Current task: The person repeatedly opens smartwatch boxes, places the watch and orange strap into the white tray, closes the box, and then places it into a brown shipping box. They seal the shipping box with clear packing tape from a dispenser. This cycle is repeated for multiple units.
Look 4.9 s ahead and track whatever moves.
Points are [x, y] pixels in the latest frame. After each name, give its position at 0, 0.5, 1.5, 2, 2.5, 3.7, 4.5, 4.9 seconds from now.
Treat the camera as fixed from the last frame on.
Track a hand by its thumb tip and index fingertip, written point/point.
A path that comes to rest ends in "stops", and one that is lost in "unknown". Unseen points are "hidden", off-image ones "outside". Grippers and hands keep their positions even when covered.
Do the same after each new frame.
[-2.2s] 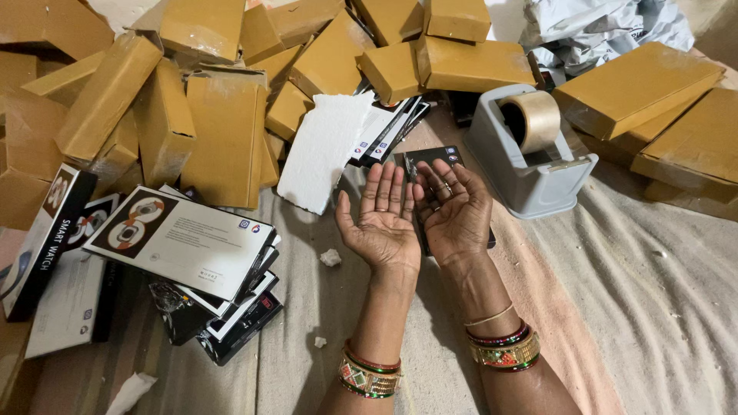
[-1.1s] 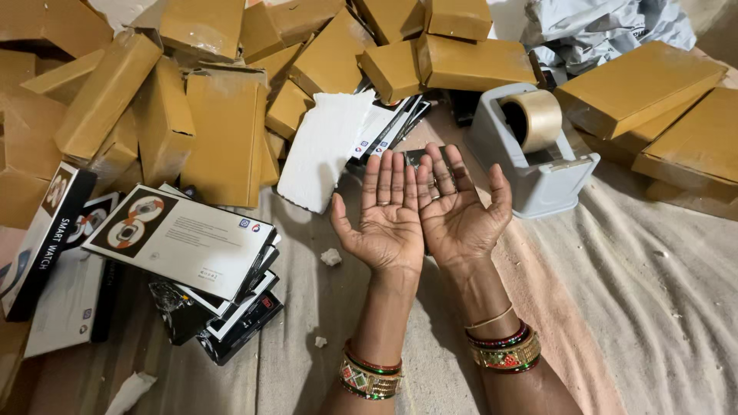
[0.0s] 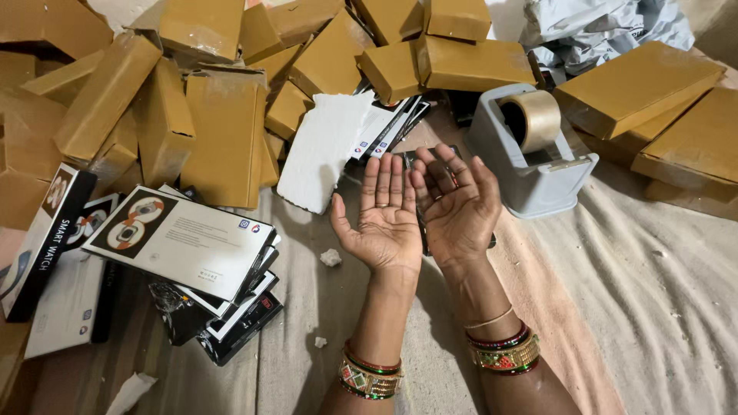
black smartwatch box lid: [443, 184] [442, 195] [425, 180] [424, 180] [443, 162] [464, 189] stops
white watch tray: hidden hidden hidden [418, 204] [389, 192] [304, 190] [317, 184] [323, 185]
smartwatch body: hidden hidden hidden hidden [418, 230] hidden [428, 189] [460, 183]
orange watch strap: hidden hidden hidden hidden [376, 179] [406, 206] stops
white charging cable: hidden hidden hidden hidden [400, 181] [392, 196] stops
left hand: [332, 198]/[376, 160] [372, 183]/[382, 173] [401, 179]/[413, 182] [396, 179]/[408, 184] [367, 168]/[385, 162] [254, 190]/[287, 140] [272, 183]/[307, 138] [278, 183]/[313, 139]
right hand: [479, 162]/[440, 152] [408, 229]/[463, 170] [430, 195]/[432, 172] [429, 192]/[431, 172] [447, 178]/[447, 160] [382, 247]/[388, 229] [443, 161]/[422, 164] [510, 156]/[454, 162]

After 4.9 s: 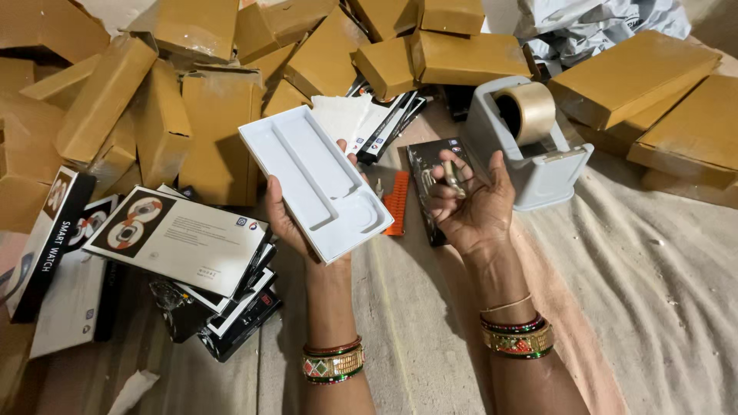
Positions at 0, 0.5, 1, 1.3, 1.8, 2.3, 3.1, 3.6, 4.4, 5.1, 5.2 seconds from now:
white watch tray: [316, 183] [325, 184] [336, 180] [334, 183] [318, 182] [308, 185] [345, 181] [323, 183] [330, 180] [360, 178] [356, 179]
smartwatch body: [453, 179] [452, 180] [392, 198] [387, 202] [370, 202] [361, 202] [368, 203] [373, 204] [378, 202] hidden hidden
orange watch strap: [397, 204] [397, 204] [397, 204] [397, 204] [397, 204] [398, 193] [333, 178] [309, 188] [316, 185] hidden hidden
orange watch strap with buckle: hidden hidden hidden hidden hidden hidden hidden [396, 224] [375, 203] [353, 181] [351, 181]
left hand: [270, 182]/[305, 137] [281, 179]/[318, 138] [309, 183]/[332, 146] [309, 187]/[329, 145] [281, 189]/[310, 141] [272, 191]/[299, 143] [311, 180]/[346, 149] [276, 185]/[310, 143] [286, 181]/[317, 141] [330, 181]/[359, 164] [323, 170]/[353, 156]
right hand: [503, 150]/[447, 157] [481, 150]/[448, 160] [391, 188]/[390, 169] [387, 189]/[392, 178] [400, 175]/[401, 180] [391, 215]/[400, 210] [368, 205]/[365, 192] [401, 203]/[401, 190] [393, 191]/[403, 184] [369, 193]/[375, 182] [368, 192]/[376, 174]

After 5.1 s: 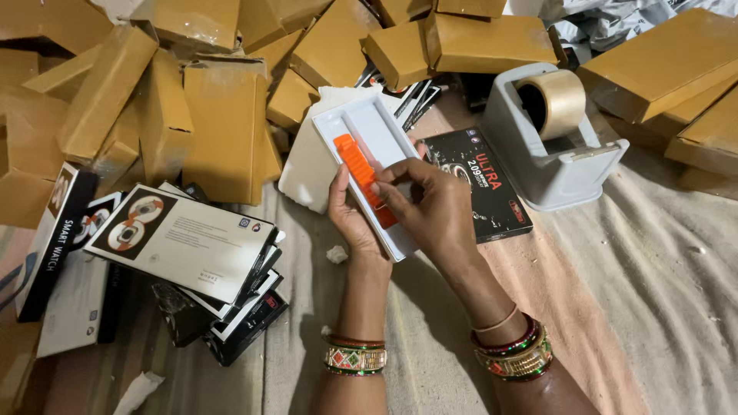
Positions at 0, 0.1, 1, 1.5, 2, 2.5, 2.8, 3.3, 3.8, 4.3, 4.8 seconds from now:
black smartwatch box lid: [479, 184] [479, 184] [479, 184] [479, 184] [461, 181] [502, 104] [461, 115] [365, 174] [380, 175] [450, 133] [471, 130]
white watch tray: [371, 173] [367, 174] [329, 180] [392, 187] [310, 181] [328, 182] [354, 183] hidden hidden hidden hidden
smartwatch body: hidden hidden [381, 201] [430, 235] [368, 197] [379, 199] [403, 207] hidden hidden hidden hidden
orange watch strap with buckle: [363, 178] [361, 179] [315, 188] [381, 189] [295, 194] [311, 191] [337, 187] hidden hidden hidden hidden
white charging cable: hidden hidden hidden [396, 152] [322, 160] [335, 167] [362, 168] hidden hidden hidden hidden
white foam sheet: [311, 156] [311, 156] [311, 156] [311, 156] [311, 156] [311, 156] [311, 156] [311, 156] [311, 156] [311, 156] [330, 143]
left hand: [340, 177]/[371, 158] [332, 165]/[364, 150] [281, 180]/[317, 135] [357, 170]/[378, 162] [264, 185]/[296, 137] [281, 183]/[313, 137] [316, 180]/[346, 144] [324, 167]/[362, 144] [359, 163]/[375, 153] [378, 164]/[392, 159] [367, 126]/[321, 96]
right hand: [381, 190]/[387, 179] [379, 190]/[388, 171] [400, 205]/[406, 201] [394, 184]/[399, 161] [448, 201]/[491, 150] [543, 132]/[498, 114] [479, 142]/[473, 118] [377, 223]/[388, 158] [382, 228]/[401, 160] [477, 147]/[469, 147] [490, 146]/[484, 147]

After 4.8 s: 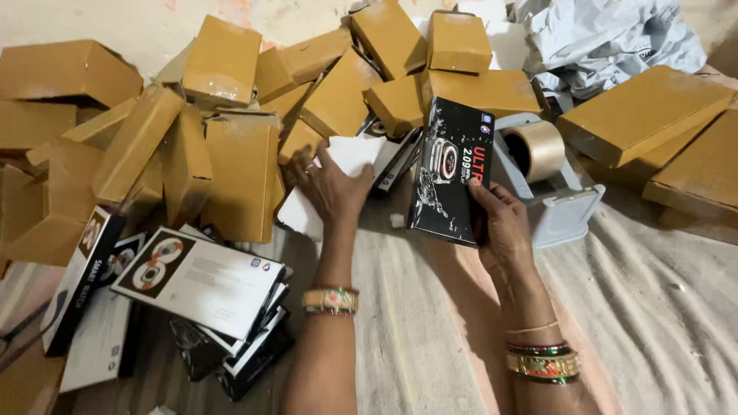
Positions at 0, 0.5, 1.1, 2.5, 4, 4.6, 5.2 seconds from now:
black smartwatch box lid: [452, 172] [456, 167] [490, 149] [479, 118] [443, 111] [417, 86] [340, 164]
brown shipping box: [301, 142] [312, 143] [410, 173] [415, 193] [359, 202] [364, 210] [341, 208]
white foam sheet: [329, 184] [394, 211] stops
left hand: [364, 166]/[321, 141] [311, 138]/[296, 141] [412, 256]/[380, 226] [457, 185]/[361, 131] [364, 183]/[331, 147] [324, 162]/[324, 141] [292, 161]/[301, 144]
right hand: [474, 184]/[469, 185] [475, 178]/[471, 179] [497, 170]/[497, 169] [481, 176]/[497, 156] [488, 99]/[461, 102] [432, 120]/[439, 83] [386, 155]/[399, 98]

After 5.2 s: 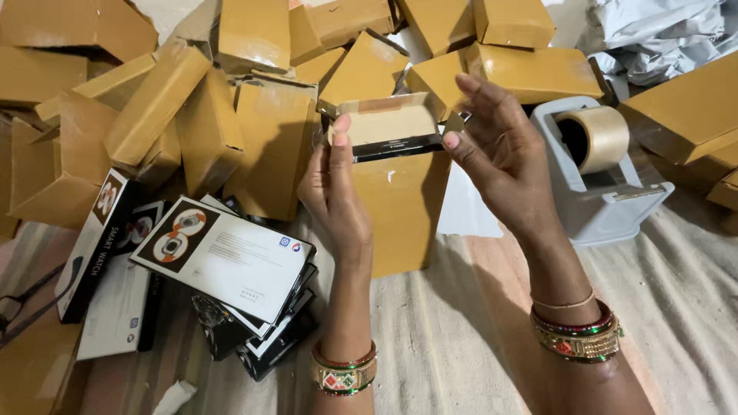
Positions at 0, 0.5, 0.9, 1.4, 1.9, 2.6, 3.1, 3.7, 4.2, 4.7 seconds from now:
black smartwatch box lid: [395, 146] [430, 145] [436, 142] hidden hidden hidden hidden hidden hidden hidden
brown shipping box: [394, 196] [433, 194] [442, 193] stops
strip of clear packing tape: hidden hidden hidden hidden hidden [634, 140] [625, 154] [626, 161] [627, 181] [623, 223]
left hand: [336, 139]/[345, 120] [386, 141]/[388, 118] [399, 145]/[369, 120] [410, 147]/[397, 130] [417, 159]/[403, 153] [430, 163]/[412, 145] [428, 161]/[410, 145] stops
right hand: [443, 139]/[466, 73] [481, 133]/[469, 129] [481, 136]/[495, 104] [470, 134]/[471, 120] [457, 164]/[470, 140] [669, 144]/[676, 153] [647, 150]/[647, 154] [654, 167]/[653, 169] [667, 195]/[661, 195] [638, 208]/[653, 214]

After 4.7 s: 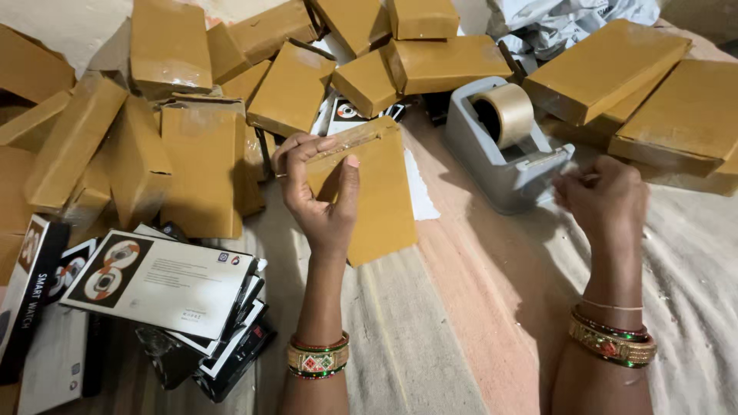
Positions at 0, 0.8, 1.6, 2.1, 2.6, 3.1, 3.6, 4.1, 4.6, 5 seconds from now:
brown shipping box: [372, 190] [363, 198] [367, 194] [373, 199] [373, 193] [380, 195] [417, 169] [381, 161] [392, 173] [371, 184]
strip of clear packing tape: [551, 190] [350, 150] [356, 156] [362, 150] [364, 145] [362, 160] hidden hidden hidden hidden
left hand: [351, 159]/[330, 146] [352, 175]/[342, 149] [330, 149]/[317, 134] [362, 156]/[352, 147] [332, 154]/[339, 140] [388, 180]/[372, 152] [404, 205]/[379, 187] [320, 165]/[310, 156] [297, 167]/[310, 164] [321, 167]/[312, 170]
right hand: [561, 175]/[575, 178] [364, 152]/[372, 145] [383, 161]/[390, 145] [383, 155]/[377, 136] [401, 141]/[398, 130] [392, 170]/[377, 136] [442, 116]/[453, 113] [453, 128]/[452, 124] [327, 230]/[317, 184] [411, 157]/[437, 130]

